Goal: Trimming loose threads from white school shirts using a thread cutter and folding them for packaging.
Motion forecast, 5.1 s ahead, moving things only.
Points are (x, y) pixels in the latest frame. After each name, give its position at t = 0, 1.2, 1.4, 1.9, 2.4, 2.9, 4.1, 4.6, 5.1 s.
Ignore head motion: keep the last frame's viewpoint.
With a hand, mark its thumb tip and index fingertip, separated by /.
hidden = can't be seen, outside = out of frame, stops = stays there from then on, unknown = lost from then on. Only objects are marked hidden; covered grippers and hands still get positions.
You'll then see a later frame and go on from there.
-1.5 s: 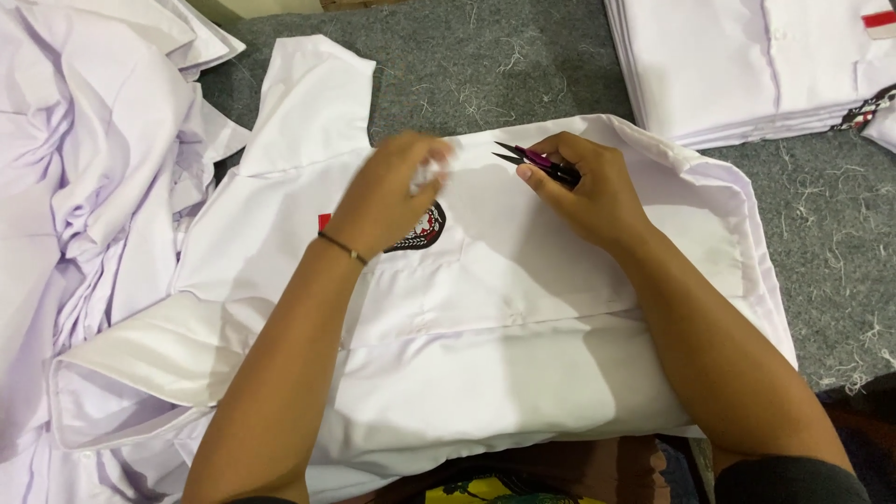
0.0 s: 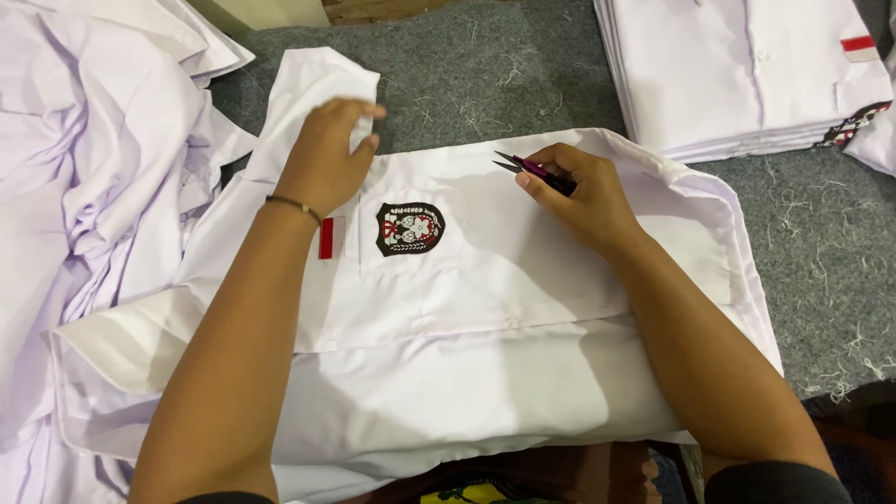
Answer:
white school shirt with pocket badge: (459, 305) (435, 307) (433, 305) (427, 304) (433, 307) (433, 307) (439, 303) stops
black and pink thread cutter: (536, 172) (417, 193) (414, 196) (412, 196) (411, 196) (409, 195) (434, 131) (446, 127) (444, 127)
left hand: (371, 139)/(381, 116) (368, 202)/(370, 206) (369, 201)/(371, 207) (361, 197)/(362, 199) (370, 199)/(372, 204) (371, 196)/(373, 205) (380, 140)/(387, 154) (377, 101)/(384, 52) (387, 34)/outside
right hand: (522, 177)/(529, 168) (412, 202)/(409, 186) (411, 207)/(408, 191) (412, 204)/(407, 188) (408, 202)/(403, 188) (403, 200)/(398, 187) (441, 130)/(437, 143) (451, 126)/(447, 137) (450, 127)/(444, 139)

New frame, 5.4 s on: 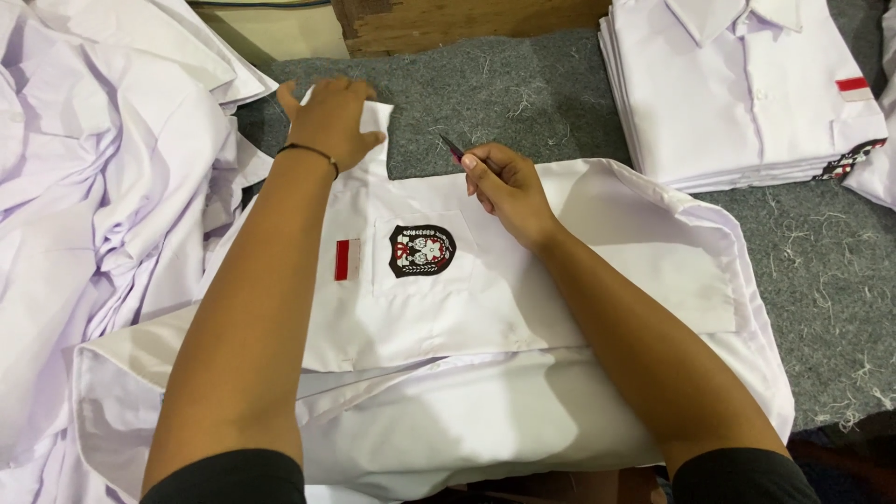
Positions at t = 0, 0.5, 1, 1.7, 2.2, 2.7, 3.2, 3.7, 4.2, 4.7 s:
black and pink thread cutter: (463, 158) (471, 153) (468, 191) (459, 184) (454, 230) (445, 252) (449, 234) (451, 197) (465, 184) (458, 184)
left hand: (382, 137)/(372, 100) (389, 209)/(394, 198) (428, 226)/(433, 226) (430, 227)/(420, 204) (399, 202)/(348, 159) (391, 188)/(399, 191) (270, 132)/(321, 164) (412, 187)/(406, 170) (446, 240)/(434, 203) (402, 202)/(419, 210)
right hand: (467, 159)/(460, 167) (472, 158)/(468, 161) (446, 193)/(456, 197) (442, 197)/(456, 207) (435, 243)/(455, 245) (437, 269)/(456, 263) (435, 248)/(459, 247) (442, 217)/(457, 221) (440, 197)/(455, 210) (454, 192)/(454, 182)

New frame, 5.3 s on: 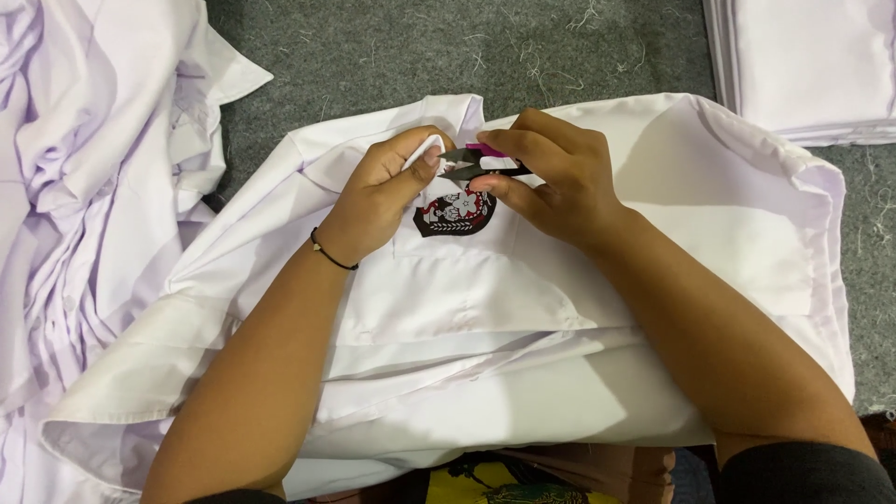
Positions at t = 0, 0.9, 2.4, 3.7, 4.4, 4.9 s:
black and pink thread cutter: (484, 160) (479, 163) (473, 165) (502, 143) (498, 151) (507, 148)
left hand: (436, 144)/(456, 173) (435, 152)/(459, 176) (437, 152)/(464, 171) (453, 151)/(444, 145) (431, 163)/(448, 159) (430, 167)/(454, 157)
right hand: (475, 174)/(478, 138) (474, 167)/(477, 144) (468, 170)/(476, 140) (491, 149)/(500, 144) (487, 155)/(499, 152) (497, 143)/(503, 147)

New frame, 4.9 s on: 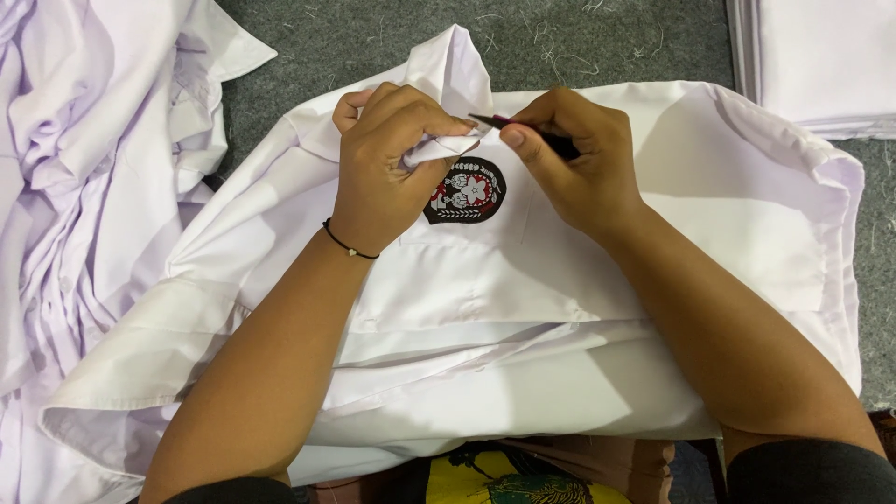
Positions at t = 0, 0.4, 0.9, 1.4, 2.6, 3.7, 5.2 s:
white school shirt with pocket badge: (479, 291) (479, 290) (479, 290) (480, 290) (481, 292) (503, 287) (514, 293)
black and pink thread cutter: (521, 133) (521, 132) (520, 135) (526, 133) (547, 73) (519, 101) (558, 109)
left hand: (439, 151)/(465, 141) (433, 142)/(456, 133) (436, 139)/(456, 134) (441, 135)/(458, 135) (389, 72)/(378, 67) (419, 151)/(407, 134) (458, 195)/(442, 151)
right hand: (510, 128)/(516, 133) (509, 134)/(517, 132) (508, 134)/(516, 137) (513, 130)/(521, 136) (573, 44)/(545, 78) (451, 151)/(517, 128) (482, 134)/(537, 133)

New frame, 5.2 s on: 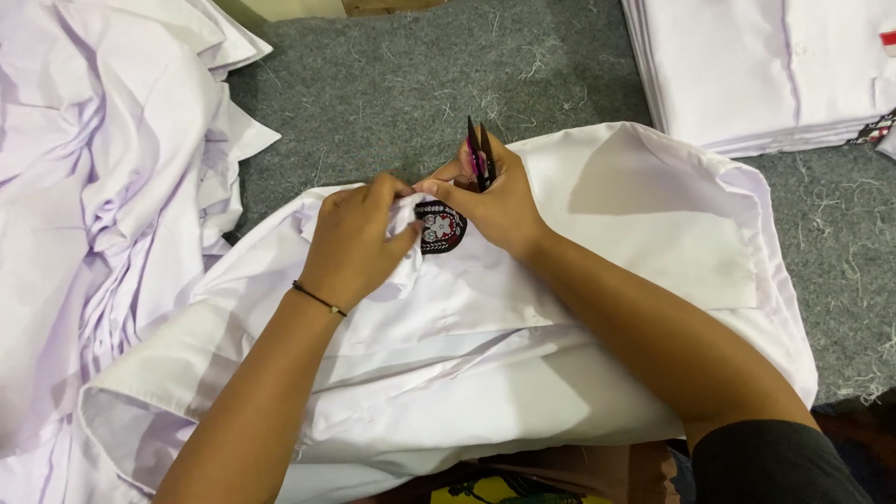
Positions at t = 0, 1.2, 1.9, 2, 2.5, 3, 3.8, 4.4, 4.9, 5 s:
white school shirt with pocket badge: (469, 305) (469, 319) (472, 322) (472, 322) (472, 321) (469, 318) (464, 295) (463, 282) (464, 274) (462, 274)
black and pink thread cutter: (479, 157) (431, 190) (423, 194) (422, 194) (425, 194) (446, 163) (479, 169) (653, 163) (839, 255) (851, 258)
left hand: (419, 230)/(403, 197) (395, 207)/(400, 215) (399, 211)/(401, 217) (398, 211)/(400, 217) (398, 211)/(403, 217) (346, 170)/(386, 167) (410, 220)/(407, 200) (366, 288)/(360, 196) (233, 177)/(242, 172) (214, 164)/(221, 164)
right hand: (425, 180)/(466, 176) (423, 206)/(426, 179) (418, 198)/(414, 185) (417, 197)/(412, 185) (419, 194)/(415, 184) (438, 159)/(434, 150) (461, 172)/(467, 193) (626, 159)/(616, 190) (775, 256)/(822, 270) (778, 267)/(821, 271)

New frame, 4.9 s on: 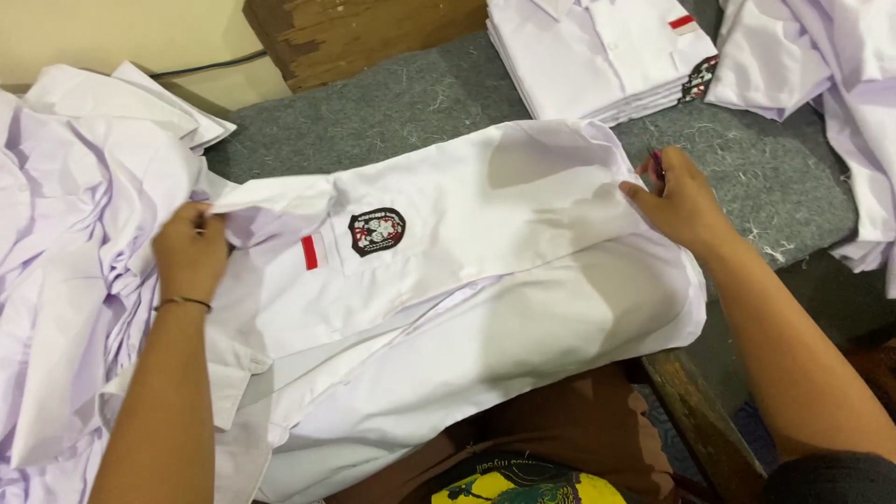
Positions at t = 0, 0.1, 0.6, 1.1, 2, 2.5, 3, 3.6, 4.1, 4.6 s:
black and pink thread cutter: (657, 169) (663, 168) (666, 185) (662, 194) (681, 192) (700, 183) stops
left hand: (214, 217)/(221, 214) (198, 210)/(204, 210) (320, 222)/(306, 189) (357, 346)/(355, 302) (250, 483)/(276, 437) (324, 414)/(305, 412) (423, 358)/(402, 308) (415, 356)/(393, 308) (411, 352)/(390, 306) (405, 345)/(385, 299)
right hand: (628, 186)/(659, 186) (630, 192)/(658, 187) (631, 204)/(661, 198) (643, 205)/(656, 205) (666, 192)/(690, 184) (554, 244)/(558, 200) (446, 300)/(447, 250) (591, 204)/(594, 180) (600, 109)/(622, 128) (599, 81)/(616, 77)

